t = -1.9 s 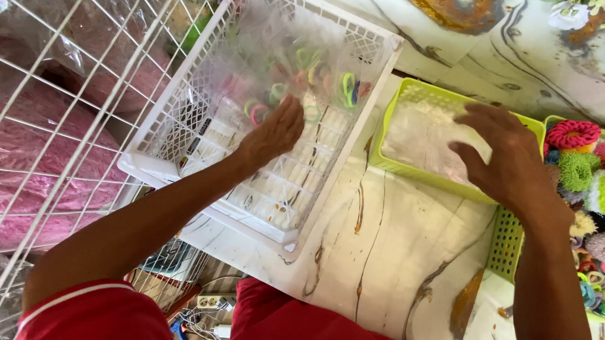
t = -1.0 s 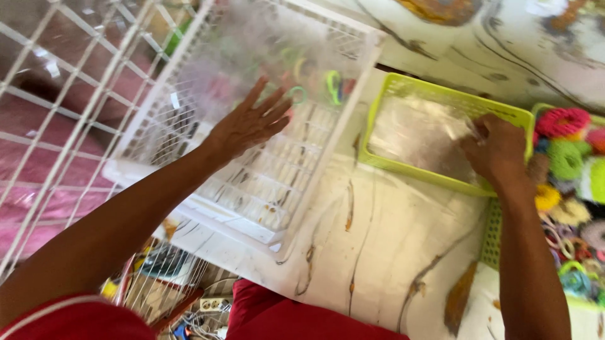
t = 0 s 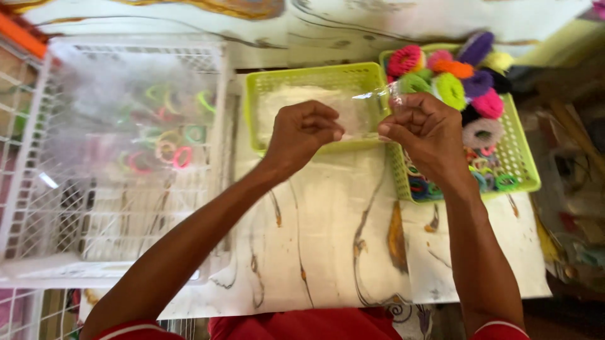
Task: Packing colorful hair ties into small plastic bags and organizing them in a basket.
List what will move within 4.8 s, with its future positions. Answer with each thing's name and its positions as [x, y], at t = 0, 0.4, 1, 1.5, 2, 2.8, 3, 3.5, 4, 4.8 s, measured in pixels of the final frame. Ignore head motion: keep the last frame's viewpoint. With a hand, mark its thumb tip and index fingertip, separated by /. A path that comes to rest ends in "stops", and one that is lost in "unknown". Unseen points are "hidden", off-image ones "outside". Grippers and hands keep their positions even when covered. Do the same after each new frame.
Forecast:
small clear plastic bag: [361, 115] [374, 119] [368, 158] [363, 167] [357, 178] [356, 158] [356, 157] [355, 160] [354, 155] [355, 154]
pale pink hair tie: hidden hidden hidden hidden hidden [425, 138] [412, 144] [372, 142] [378, 136] hidden
left hand: [338, 134]/[336, 114] [362, 142]/[362, 135] [357, 153]/[355, 144] [358, 156]/[356, 147] [367, 200]/[381, 135] [358, 170]/[355, 105] [356, 168]/[352, 105] [347, 159]/[355, 110] [363, 154]/[354, 116] [350, 133]/[355, 125]
right hand: [386, 126]/[393, 103] [401, 129]/[413, 101] [389, 144]/[393, 138] [374, 162]/[376, 148] [375, 196]/[367, 195] [427, 136]/[431, 132] [426, 143]/[431, 133] [376, 144]/[373, 132] [390, 135]/[385, 121] [370, 140]/[363, 130]

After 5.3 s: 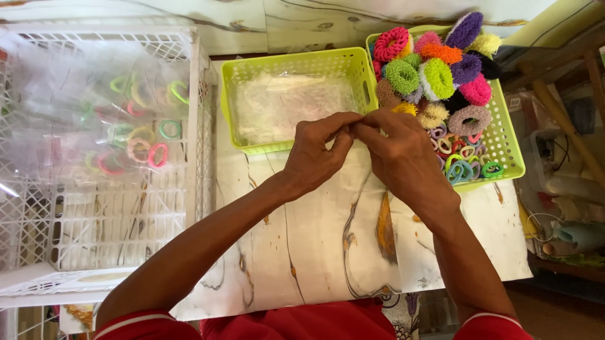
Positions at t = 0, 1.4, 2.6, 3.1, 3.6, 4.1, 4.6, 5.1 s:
small clear plastic bag: [354, 151] [93, 163] [163, 130] stops
pale pink hair tie: hidden [86, 168] [173, 138] stops
small clear plastic bag: hidden hidden [307, 74] [328, 80] [331, 111] [320, 122] [315, 120] [312, 118]
left hand: [348, 129]/[358, 115] [100, 150]/[90, 156] [289, 126]/[277, 107] [301, 114]/[269, 79] [308, 129]/[298, 105] [301, 125]/[293, 96] [300, 121]/[254, 72] [312, 136]/[295, 90]
right hand: [372, 140]/[357, 128] [377, 126]/[381, 115] [338, 90]/[340, 85] [360, 81]/[357, 79] [345, 133]/[353, 132] [329, 145]/[333, 143] [323, 148]/[325, 143] [320, 136]/[314, 112]

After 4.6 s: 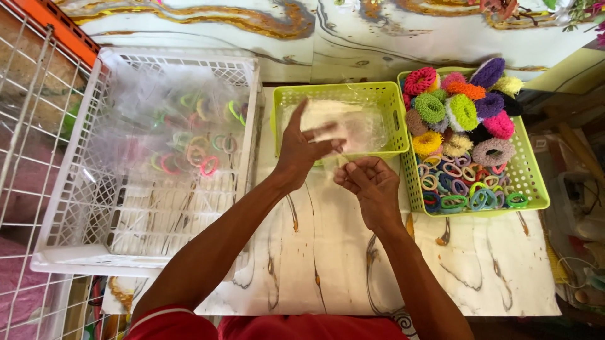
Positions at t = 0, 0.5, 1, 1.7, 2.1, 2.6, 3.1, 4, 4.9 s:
small clear plastic bag: [348, 140] [347, 136] [347, 141] [348, 143] [352, 140] [353, 141] [343, 139] [398, 138] [426, 148]
left hand: [335, 138]/[299, 96] [345, 153]/[333, 113] [342, 157]/[345, 117] [339, 155]/[345, 123] [334, 149]/[343, 134] [361, 181]/[349, 128] [336, 149]/[345, 123] [401, 171]/[413, 134] [426, 176]/[437, 140]
right hand: [353, 165]/[355, 161] [353, 151]/[350, 130] [354, 156]/[354, 150] [353, 158]/[355, 134] [353, 147]/[362, 118] [362, 134]/[365, 133] [347, 151]/[342, 143] [474, 144]/[469, 141] [474, 138]/[472, 127]

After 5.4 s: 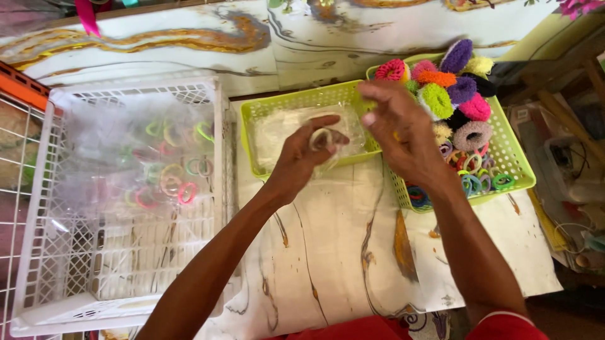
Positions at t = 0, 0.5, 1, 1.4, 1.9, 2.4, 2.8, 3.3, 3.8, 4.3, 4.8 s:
small clear plastic bag: [331, 142] [327, 136] [189, 151] [170, 184] [181, 181] [195, 178] [195, 178] hidden hidden hidden hidden
cream white hair tie: [322, 141] [323, 142] [236, 167] [183, 182] [193, 182] [204, 181] [204, 181] [204, 181] [204, 181] hidden hidden
small clear plastic bag: hidden hidden hidden hidden hidden [319, 132] [325, 121] [351, 139] [347, 145] [346, 162] [364, 166]
left hand: [337, 152]/[340, 122] [314, 124]/[327, 109] [217, 144]/[214, 140] [172, 184]/[153, 185] [201, 199]/[186, 188] [287, 133]/[274, 118] [311, 115]/[289, 92] [342, 140]/[338, 136] [345, 153]/[340, 145] [361, 180]/[358, 131] [376, 193]/[379, 144]
right hand: [364, 117]/[362, 91] [346, 133]/[345, 121] [333, 141]/[336, 134] [297, 153]/[299, 142] [313, 147]/[322, 115] [341, 125]/[336, 119] [353, 118]/[353, 112] [369, 134]/[367, 123] [357, 147]/[362, 133] [357, 179]/[360, 171] [452, 152]/[447, 152]

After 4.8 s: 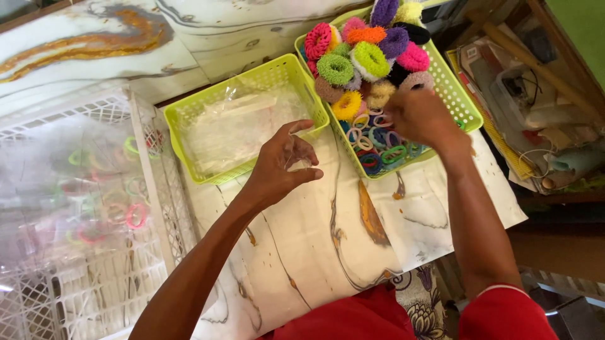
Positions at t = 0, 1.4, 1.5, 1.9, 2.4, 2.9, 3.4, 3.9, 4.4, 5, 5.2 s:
small clear plastic bag: [302, 151] [347, 137] [349, 134] [314, 122] [78, 201] [129, 199] hidden hidden hidden hidden hidden
light pink hair tie: hidden [358, 141] [359, 140] [319, 150] [91, 191] hidden hidden hidden hidden hidden hidden
small clear plastic bag: hidden hidden hidden hidden hidden hidden hidden [260, 119] [275, 106] [275, 107] [288, 126]
left hand: [321, 176]/[313, 124] [371, 168]/[373, 122] [367, 160]/[369, 117] [321, 120]/[322, 91] [84, 205]/[65, 215] [144, 211]/[118, 205] [171, 227]/[160, 199] [143, 199]/[139, 198] [264, 127]/[236, 107] [269, 128]/[257, 115] [275, 133]/[266, 118]
right hand: [392, 113]/[388, 114] [369, 134]/[356, 120] [375, 123]/[368, 109] [341, 135]/[339, 126] [295, 154]/[292, 144] [276, 191]/[270, 178] [275, 139]/[275, 125] [268, 109]/[268, 100] [288, 109]/[298, 77] [297, 118]/[305, 111] [295, 133]/[301, 123]

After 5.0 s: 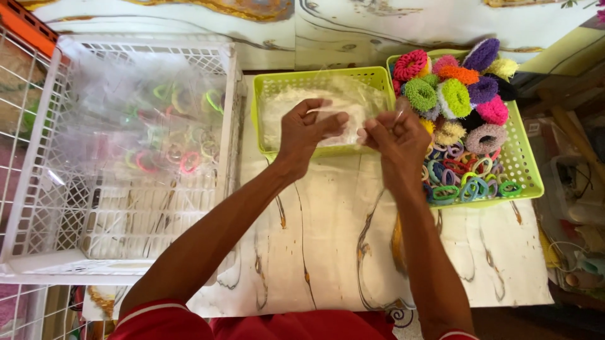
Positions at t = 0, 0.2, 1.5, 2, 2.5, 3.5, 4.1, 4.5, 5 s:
small clear plastic bag: [354, 106] [358, 127] [358, 131] [352, 157] [362, 163] [446, 162] [451, 169] [419, 146] [362, 129]
pinkish white hair tie: hidden hidden hidden hidden hidden [487, 152] [464, 165] [405, 156] [360, 129]
left hand: [343, 122]/[334, 107] [345, 128]/[340, 113] [351, 145]/[345, 132] [357, 169]/[360, 124] [368, 191]/[378, 125] [451, 199]/[479, 123] [452, 208]/[491, 127] [422, 168]/[440, 110] [363, 124]/[365, 103]
right hand: [371, 122]/[379, 119] [363, 135]/[371, 128] [370, 146]/[371, 140] [372, 172]/[371, 165] [418, 145]/[412, 128] [509, 154]/[506, 151] [494, 175]/[480, 153] [464, 142]/[462, 111] [377, 135]/[375, 129]

